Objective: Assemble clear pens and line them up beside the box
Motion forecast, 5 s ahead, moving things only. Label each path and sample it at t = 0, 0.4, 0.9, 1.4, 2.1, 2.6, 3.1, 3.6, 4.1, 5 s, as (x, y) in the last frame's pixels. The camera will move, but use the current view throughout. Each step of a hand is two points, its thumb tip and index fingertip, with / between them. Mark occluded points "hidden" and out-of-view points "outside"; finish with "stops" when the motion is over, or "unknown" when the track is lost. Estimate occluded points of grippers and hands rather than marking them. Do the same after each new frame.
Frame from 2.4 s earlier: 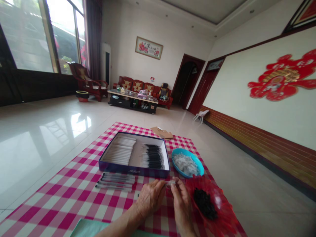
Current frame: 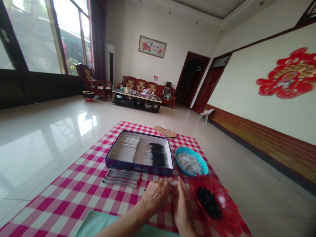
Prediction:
clear pen: (161, 186) (158, 185) (117, 191) (119, 188) (122, 185) stops
left hand: (167, 188)/(168, 189) (162, 189)/(165, 186) (126, 190)/(127, 193) (121, 186)/(125, 189) (144, 185)/(145, 187) (168, 182)/(171, 184) (165, 179)/(169, 181) (166, 179)/(169, 181) (135, 144)/(136, 145) (129, 146)/(130, 145)
right hand: (180, 182)/(177, 178) (183, 183)/(178, 179) (177, 183)/(174, 179) (177, 183)/(173, 179) (177, 183)/(172, 180) (176, 185)/(172, 179) (180, 166)/(178, 162) (221, 180)/(220, 177) (195, 189)/(192, 182) (187, 194)/(183, 187)

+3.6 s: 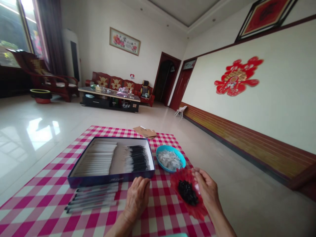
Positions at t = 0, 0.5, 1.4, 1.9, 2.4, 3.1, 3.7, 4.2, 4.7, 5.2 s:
clear pen barrel: hidden hidden (99, 149) (107, 150) (147, 190) (135, 189) (130, 187) (136, 190) (138, 192) (137, 194)
black ink refill: hidden hidden hidden hidden hidden (138, 158) (139, 156) (156, 171) (154, 179) hidden
left hand: (147, 183)/(150, 184) (107, 151)/(110, 153) (101, 155)/(103, 154) (111, 149)/(112, 148) (154, 190)/(158, 182) (141, 186)/(142, 177) (137, 179)/(139, 171) (144, 186)/(149, 178) (147, 189)/(152, 179) (147, 190)/(151, 181)
right hand: (195, 171)/(193, 168) (174, 186)/(171, 180) (167, 194)/(164, 187) (168, 192)/(163, 187) (171, 191)/(168, 182) (143, 160)/(138, 160) (138, 156)/(135, 157) (162, 165)/(174, 152) (160, 176)/(161, 169) (155, 191)/(149, 183)

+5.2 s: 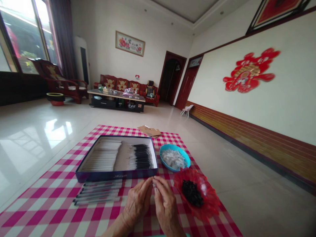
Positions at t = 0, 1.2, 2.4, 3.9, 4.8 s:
left hand: (150, 188)/(154, 179) (151, 188)/(155, 180) (153, 191)/(156, 189) (151, 193)/(153, 194) (150, 193)/(152, 194)
right hand: (158, 189)/(151, 181) (182, 177)/(178, 172) (159, 186)/(158, 183) (159, 188)/(156, 190) (160, 188)/(156, 189)

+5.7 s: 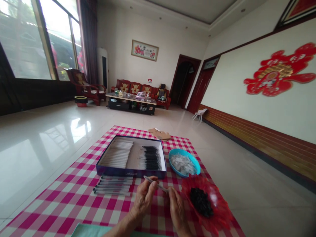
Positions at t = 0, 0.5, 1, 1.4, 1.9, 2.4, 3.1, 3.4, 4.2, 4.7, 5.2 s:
clear pen barrel: (156, 184) (149, 181) (147, 185) (147, 188) (147, 189) (148, 188) (152, 189) stops
clear pen cap: hidden hidden hidden hidden (175, 161) (171, 182) (169, 186) (167, 188) stops
left hand: (155, 182)/(157, 179) (152, 180)/(153, 169) (157, 184)/(160, 181) (160, 188)/(163, 187) (161, 191)/(163, 192) (159, 188)/(163, 182) (161, 191)/(165, 187) (161, 192)/(164, 189) (161, 191)/(161, 197) (160, 189)/(161, 191) (159, 190)/(162, 190)
right hand: (171, 190)/(167, 191) (170, 188)/(163, 190) (171, 185)/(167, 181) (177, 163)/(175, 165) (177, 161)/(175, 159) (173, 183)/(172, 178) (172, 187)/(170, 182) (169, 189)/(167, 185) (169, 188)/(170, 187) (170, 187)/(170, 181) (170, 188)/(167, 183)

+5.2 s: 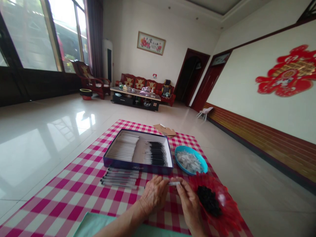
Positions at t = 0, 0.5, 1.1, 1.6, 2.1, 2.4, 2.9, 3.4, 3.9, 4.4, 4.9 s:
clear pen barrel: (160, 186) (160, 187) (161, 183) (114, 191) (119, 188) stops
left hand: (167, 186)/(170, 186) (166, 186)/(166, 193) (166, 185)/(170, 185) (120, 194)/(124, 194) (111, 187)/(112, 174) (101, 171)/(101, 164) (104, 168)/(107, 162) (102, 167)/(103, 162) (144, 172)/(148, 167) (130, 140)/(132, 143) (128, 144)/(133, 141)
right hand: (178, 184)/(175, 179) (176, 184)/(174, 182) (176, 188)/(172, 183) (173, 188)/(171, 181) (163, 195)/(160, 185) (141, 186)/(143, 173) (142, 179)/(142, 172) (145, 176)/(145, 169) (164, 180)/(161, 173) (168, 188)/(164, 184) (169, 188)/(163, 185)

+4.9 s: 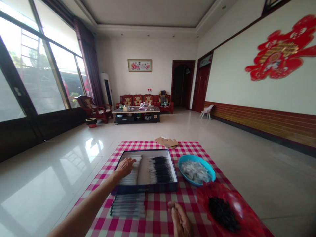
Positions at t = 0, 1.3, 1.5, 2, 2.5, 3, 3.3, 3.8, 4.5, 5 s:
clear pen barrel: (129, 161) (139, 174) (139, 175) (145, 187) (152, 197) (156, 203) (160, 201) (160, 202) (162, 209) (159, 204)
black ink refill: hidden (156, 170) (157, 169) (167, 167) (172, 184) (172, 192) (173, 191) hidden hidden hidden
black pen end plug: hidden hidden hidden hidden hidden hidden hidden hidden (210, 199) (177, 194)
left hand: (131, 165)/(135, 162) (144, 174)/(146, 171) (144, 175)/(146, 172) (154, 185)/(157, 178) (162, 194)/(167, 192) (167, 198)/(170, 195) (169, 197)/(172, 191) (170, 200)/(173, 195) (174, 205)/(178, 200) (168, 203)/(172, 195)
right hand: (175, 207)/(170, 204) (159, 174)/(156, 175) (154, 174)/(155, 174) (167, 165)/(166, 161) (182, 175)/(187, 166) (181, 188)/(178, 185) (180, 190)/(176, 190) (224, 212)/(215, 206) (215, 202)/(210, 198) (181, 193)/(178, 189)

